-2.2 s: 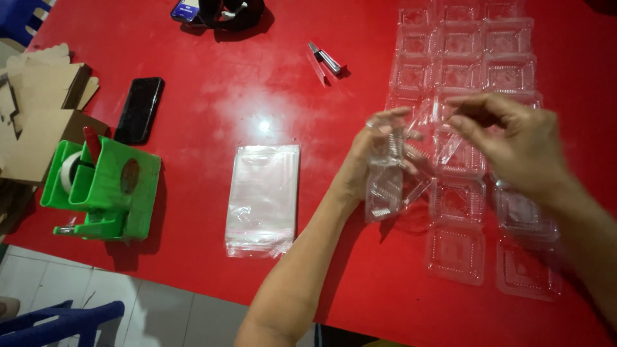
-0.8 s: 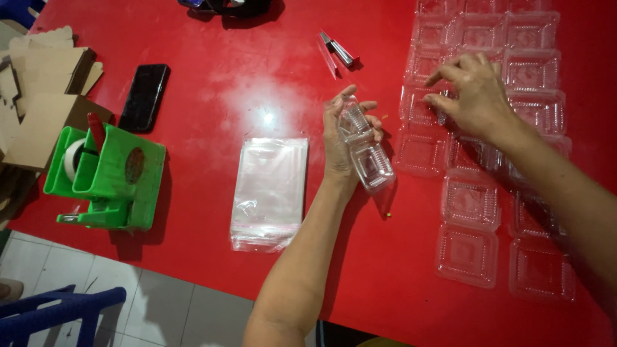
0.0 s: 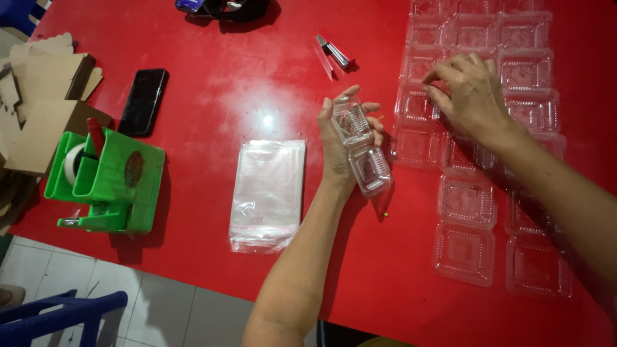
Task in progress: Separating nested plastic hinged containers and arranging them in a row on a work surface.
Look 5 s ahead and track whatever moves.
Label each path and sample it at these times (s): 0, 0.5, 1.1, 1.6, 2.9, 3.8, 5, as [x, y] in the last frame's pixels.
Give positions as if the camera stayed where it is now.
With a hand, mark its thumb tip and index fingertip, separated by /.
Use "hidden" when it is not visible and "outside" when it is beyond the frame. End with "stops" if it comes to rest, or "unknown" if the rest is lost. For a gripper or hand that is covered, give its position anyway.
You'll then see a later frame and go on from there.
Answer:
stack of clear plastic hinged containers: [361, 147] [396, 172] [406, 179] [408, 180] [397, 174] [374, 155] [355, 143]
clear plastic hinged container: hidden hidden hidden hidden hidden [427, 158] [413, 172]
left hand: [328, 100]/[358, 89] [377, 115]/[426, 100] [388, 124]/[445, 129] [399, 126]/[450, 123] [404, 118]/[438, 128] [363, 99]/[395, 97] [330, 93]/[371, 88]
right hand: [430, 91]/[432, 80] [428, 122]/[425, 91] [430, 138]/[429, 114] [430, 141]/[438, 129] [433, 151]/[431, 142] [453, 119]/[458, 107] [423, 141]/[425, 124]

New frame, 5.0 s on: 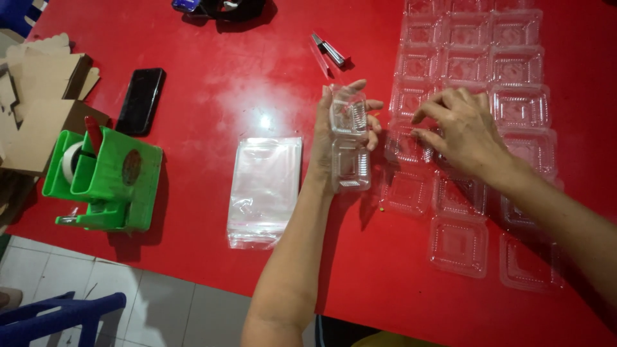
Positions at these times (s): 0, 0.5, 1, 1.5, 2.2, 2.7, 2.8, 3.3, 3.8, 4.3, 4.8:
stack of clear plastic hinged containers: [350, 139] [362, 148] [368, 153] [367, 154] [367, 154] [354, 144] [351, 141] [342, 141] [346, 140] [370, 148] [372, 156]
clear plastic hinged container: hidden hidden hidden hidden hidden [382, 138] [401, 141] [401, 210] stops
left hand: [325, 90]/[365, 85] [342, 97]/[395, 88] [354, 99]/[402, 104] [353, 99]/[403, 103] [365, 99]/[408, 98] [339, 92]/[379, 89] [330, 91]/[366, 88] [315, 90]/[351, 86] [324, 92]/[357, 86] [363, 103]/[398, 95] [337, 106]/[376, 95]
right hand: [417, 137]/[419, 121] [395, 109]/[393, 78] [396, 112]/[395, 89] [393, 113]/[395, 96] [401, 117]/[404, 109] [416, 107]/[417, 99] [429, 99]/[433, 90] [412, 169]/[406, 156] [413, 169]/[412, 155] [408, 111]/[404, 80] [522, 71]/[517, 60]

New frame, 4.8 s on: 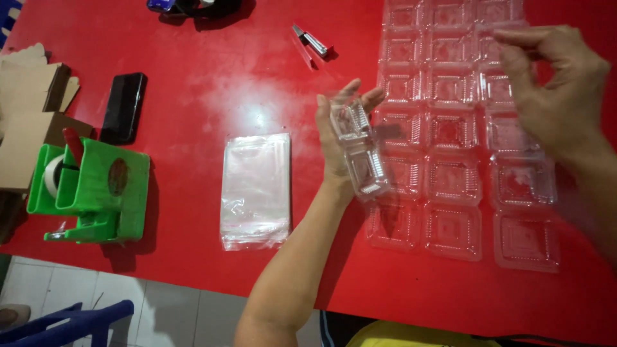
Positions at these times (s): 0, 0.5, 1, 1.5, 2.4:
stack of clear plastic hinged containers: [359, 147] [362, 147] [371, 152] stops
left hand: [319, 99]/[358, 84] [329, 98]/[365, 83] [355, 96]/[390, 84] [350, 94]/[401, 98] [359, 97]/[395, 95]
right hand: [505, 49]/[499, 38] [475, 71]/[470, 62] [384, 107]/[379, 79] [388, 106]/[389, 89] [395, 112]/[400, 101]

